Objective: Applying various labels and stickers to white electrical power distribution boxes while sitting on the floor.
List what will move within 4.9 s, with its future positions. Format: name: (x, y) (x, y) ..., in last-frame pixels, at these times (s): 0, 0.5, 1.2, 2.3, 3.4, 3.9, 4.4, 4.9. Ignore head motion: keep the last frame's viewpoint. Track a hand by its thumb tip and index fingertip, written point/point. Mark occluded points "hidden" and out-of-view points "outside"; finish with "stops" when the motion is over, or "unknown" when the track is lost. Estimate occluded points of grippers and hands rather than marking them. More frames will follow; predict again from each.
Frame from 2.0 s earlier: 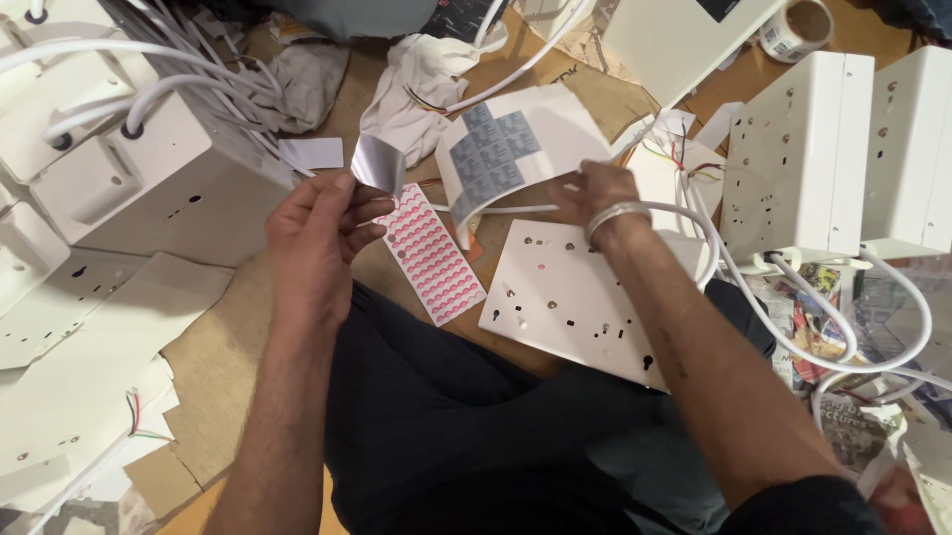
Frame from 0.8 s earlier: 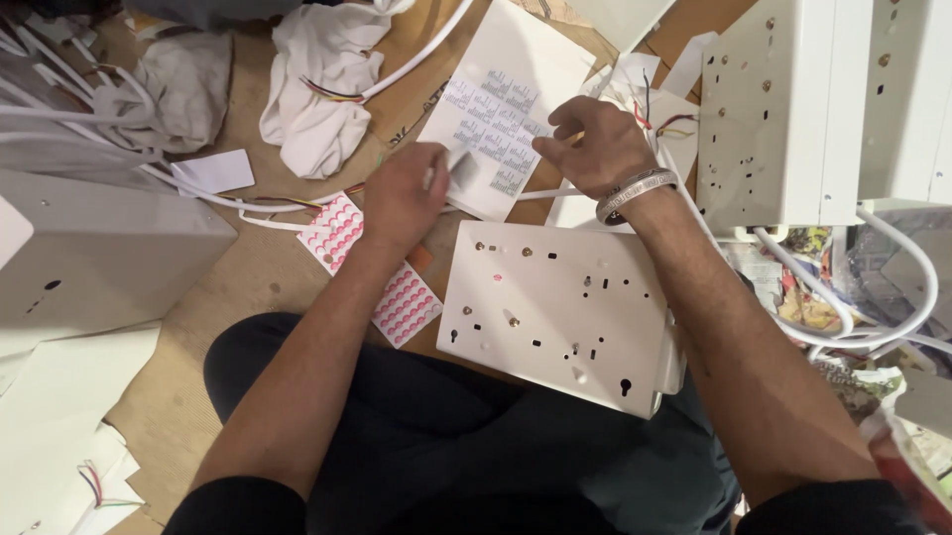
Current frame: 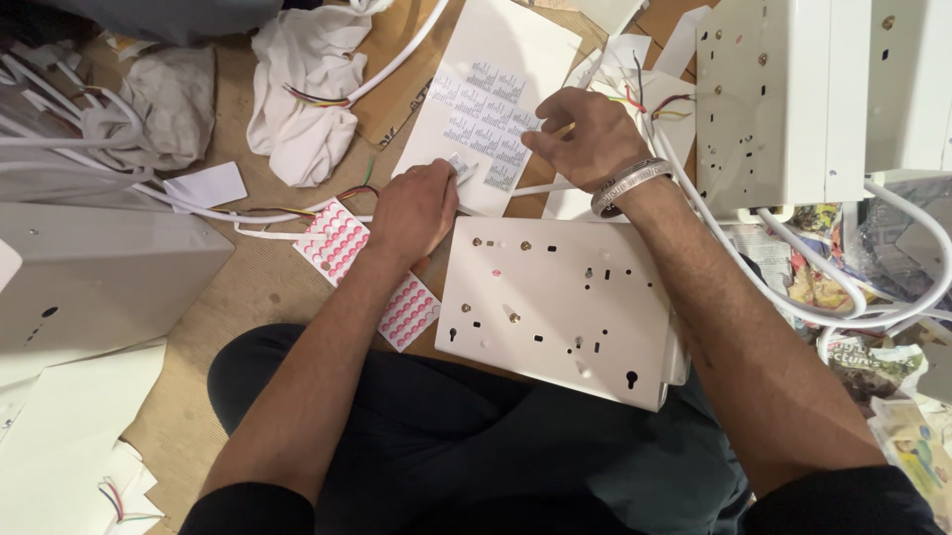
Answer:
silver printed label: (458, 169) (462, 161) (407, 130) (475, 320) (546, 318) (531, 391) (803, 271) (718, 153)
left hand: (455, 183)/(446, 182) (451, 167)/(439, 168) (386, 149)/(411, 149) (426, 350)/(465, 339) (497, 358)/(492, 319) (497, 392)/(492, 382) (452, 328)/(433, 304) (476, 325)/(479, 323)
right hand: (528, 139)/(547, 121) (529, 142)/(548, 122) (552, 116)/(562, 90) (575, 372)/(582, 341) (599, 342)/(583, 334) (577, 396)/(589, 337) (762, 344)/(816, 295) (660, 239)/(728, 153)

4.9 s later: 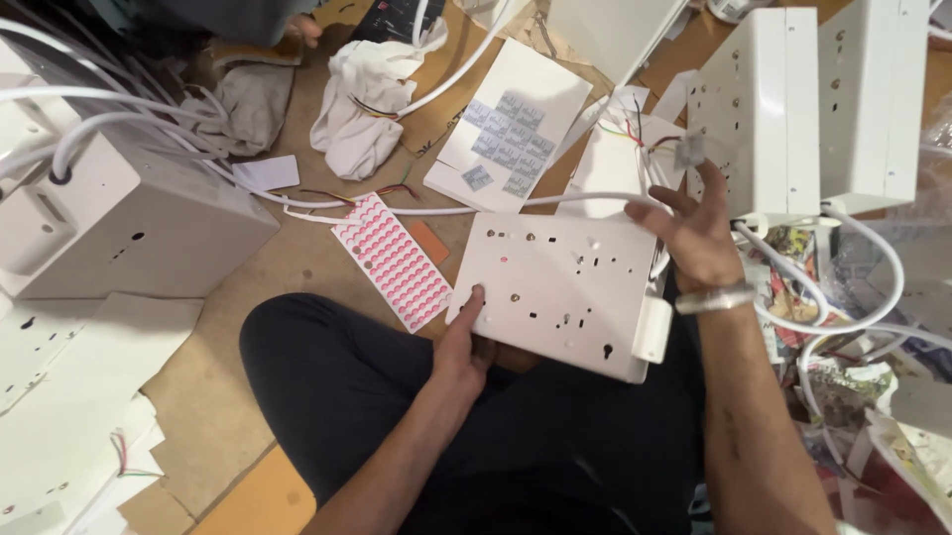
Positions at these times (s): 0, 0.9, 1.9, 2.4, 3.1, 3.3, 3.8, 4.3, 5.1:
white metal distribution box: (559, 290) (561, 221) (549, 211) (548, 198) (550, 197) (545, 198) (544, 198) (542, 177) (506, 150)
silver printed label: (690, 150) (802, 115) (671, 131) (661, 109) (663, 110) (659, 110) (654, 110) (664, 86) (606, 43)
orange sticker strip: (427, 239) hidden hidden (434, 180) (102, 280) (243, 281) (352, 221) (455, 65) (286, 210)
left hand: (476, 295)/(479, 301) (538, 257)/(566, 131) (420, 214)/(419, 210) (411, 192)/(419, 168) (133, 304)/(72, 288) (303, 306)/(220, 262) (376, 239)/(350, 213) (477, 109)/(458, 79) (281, 224)/(276, 208)
right hand: (640, 214)/(701, 158) (701, 182)/(812, 145) (547, 237)/(691, 154) (536, 218)/(686, 133) (542, 214)/(686, 135) (541, 215)/(683, 135) (537, 213)/(677, 131) (543, 192)/(687, 117) (500, 154)/(628, 62)

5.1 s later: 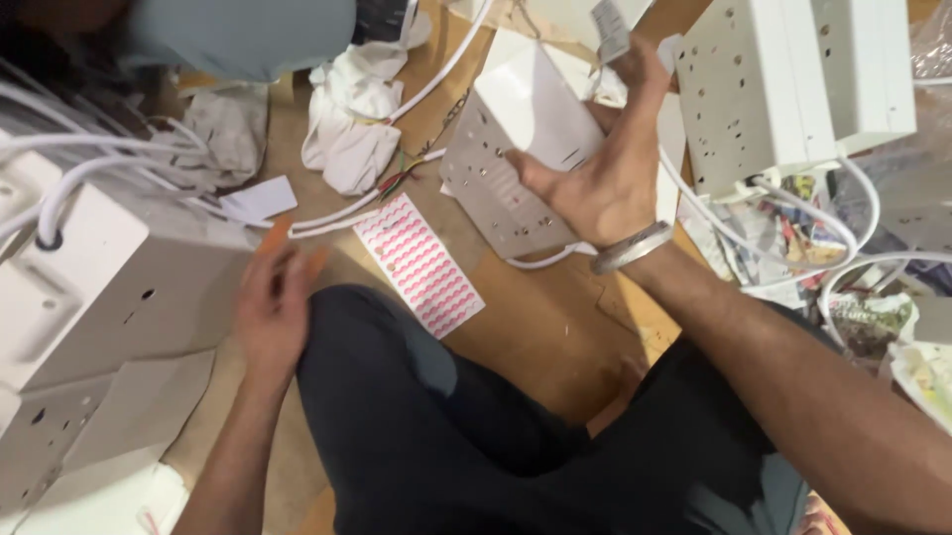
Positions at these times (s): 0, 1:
white metal distribution box: (521, 153) (546, 178)
silver printed label: (610, 28) (590, 50)
orange sticker strip: (295, 248) outside
left hand: (290, 263)/(282, 247) (585, 61)/outside
right hand: (510, 157)/(636, 45) (620, 91)/(609, 67)

